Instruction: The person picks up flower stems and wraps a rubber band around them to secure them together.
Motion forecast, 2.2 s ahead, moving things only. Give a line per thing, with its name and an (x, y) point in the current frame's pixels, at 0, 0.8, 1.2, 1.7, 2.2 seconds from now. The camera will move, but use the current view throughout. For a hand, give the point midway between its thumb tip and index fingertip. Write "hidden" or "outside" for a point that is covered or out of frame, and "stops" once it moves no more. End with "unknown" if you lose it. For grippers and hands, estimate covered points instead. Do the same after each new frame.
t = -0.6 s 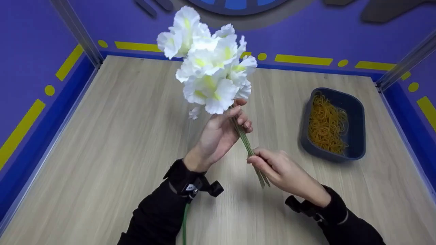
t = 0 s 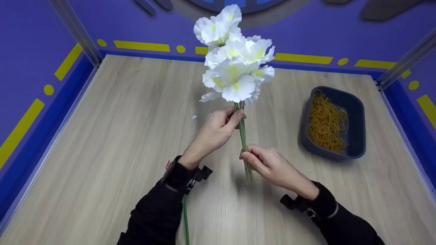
bunch of white flowers with green stems: (238, 92) (239, 113) (238, 117) stops
left hand: (245, 120) (239, 134) (238, 137) stops
right hand: (246, 161) (241, 168) stops

